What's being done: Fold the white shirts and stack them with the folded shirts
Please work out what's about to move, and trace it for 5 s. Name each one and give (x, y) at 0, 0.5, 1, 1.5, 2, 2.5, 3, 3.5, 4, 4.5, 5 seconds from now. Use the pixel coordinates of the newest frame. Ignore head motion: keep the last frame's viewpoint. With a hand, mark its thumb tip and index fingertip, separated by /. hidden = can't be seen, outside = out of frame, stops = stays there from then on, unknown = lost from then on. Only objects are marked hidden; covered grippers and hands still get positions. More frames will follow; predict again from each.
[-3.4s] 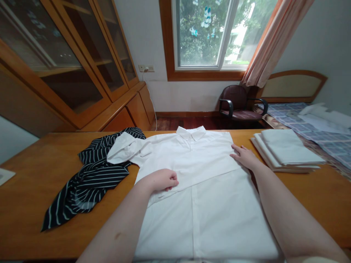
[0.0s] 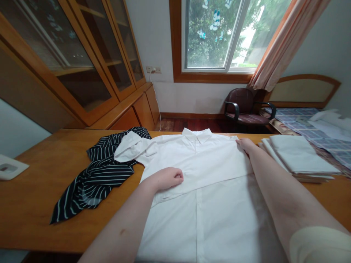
left hand: (182, 182)/(181, 184) (179, 170)/(176, 158) stops
right hand: (235, 140)/(235, 142) (233, 138)/(236, 141) (235, 136)/(237, 140) (239, 144)/(242, 152) (242, 149)/(245, 156) (247, 156)/(249, 166) (248, 170)/(253, 173) (250, 167)/(251, 170) (251, 170)/(249, 169) (248, 162)/(250, 169) (251, 166)/(247, 166)

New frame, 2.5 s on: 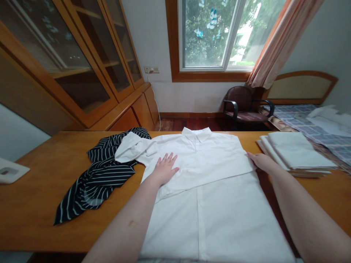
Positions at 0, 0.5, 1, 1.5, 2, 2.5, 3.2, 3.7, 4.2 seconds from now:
right hand: (246, 153)/(248, 163) (247, 167)/(252, 170) (249, 164)/(250, 166) (250, 167)/(248, 166) (246, 159)/(248, 166) (250, 163)/(246, 163) (250, 165)/(253, 170) (245, 161)/(249, 166) (241, 152)/(244, 159)

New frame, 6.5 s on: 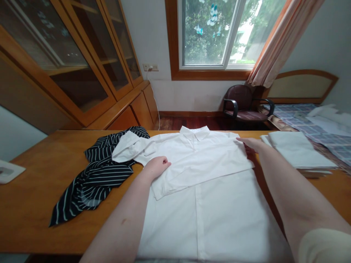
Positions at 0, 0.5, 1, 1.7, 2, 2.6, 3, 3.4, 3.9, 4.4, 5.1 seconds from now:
white long-sleeved collared shirt: (198, 183) (195, 182) stops
left hand: (170, 164)/(166, 166) (169, 160)/(165, 162) (241, 183)/(237, 170) (241, 178)/(239, 166) (241, 179)/(239, 167) (240, 177)/(236, 162) (240, 177)/(238, 167) (238, 174)/(233, 166) (238, 174)/(232, 166) (241, 178)/(239, 169) (230, 185)/(228, 168)

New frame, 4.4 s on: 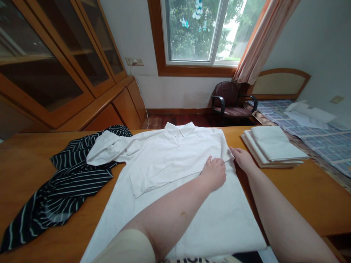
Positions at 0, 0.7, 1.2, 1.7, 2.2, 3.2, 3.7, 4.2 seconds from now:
left hand: (226, 174)/(224, 165) (215, 182)/(213, 165) (155, 172)/(153, 159) (138, 169)/(135, 171) (138, 164)/(133, 171) (137, 162)/(134, 168) stops
right hand: (229, 149)/(231, 157) (226, 149)/(229, 156) (229, 150)/(230, 154) (227, 149)/(229, 154) (227, 148)/(229, 155) (225, 144)/(226, 149) (222, 138)/(221, 141) (222, 138)/(225, 141)

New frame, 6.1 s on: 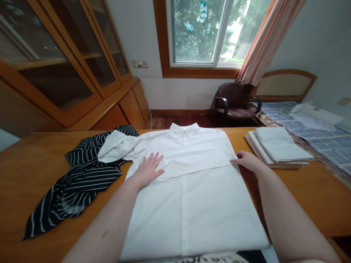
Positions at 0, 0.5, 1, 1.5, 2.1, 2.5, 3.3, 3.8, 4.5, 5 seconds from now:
left hand: (163, 170)/(162, 157) (158, 179)/(162, 164) (159, 178)/(165, 179) (159, 179)/(164, 180) (158, 180)/(163, 180) (159, 179)/(163, 180) (164, 174)/(163, 177) (167, 171)/(167, 157) (164, 170)/(163, 155) (167, 172)/(164, 155)
right hand: (231, 162)/(236, 161) (236, 161)/(239, 160) (237, 163)/(240, 162) (233, 153)/(236, 161) (235, 164)/(237, 164) (234, 160)/(239, 163) (235, 164)/(240, 164) (220, 155)/(219, 144) unknown

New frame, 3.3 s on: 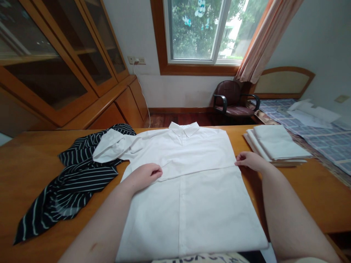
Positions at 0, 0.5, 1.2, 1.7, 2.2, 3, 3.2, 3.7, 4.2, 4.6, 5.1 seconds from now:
left hand: (161, 173)/(161, 177) (165, 170)/(165, 156) (162, 169)/(161, 155) (165, 171)/(162, 154) (160, 163)/(161, 154) (106, 153)/(100, 151) (121, 151)/(122, 143) (163, 168)/(168, 159) (161, 171)/(167, 169) (147, 157)/(149, 154) (159, 162)/(160, 153)
right hand: (234, 162)/(239, 162) (218, 153)/(218, 143) unknown

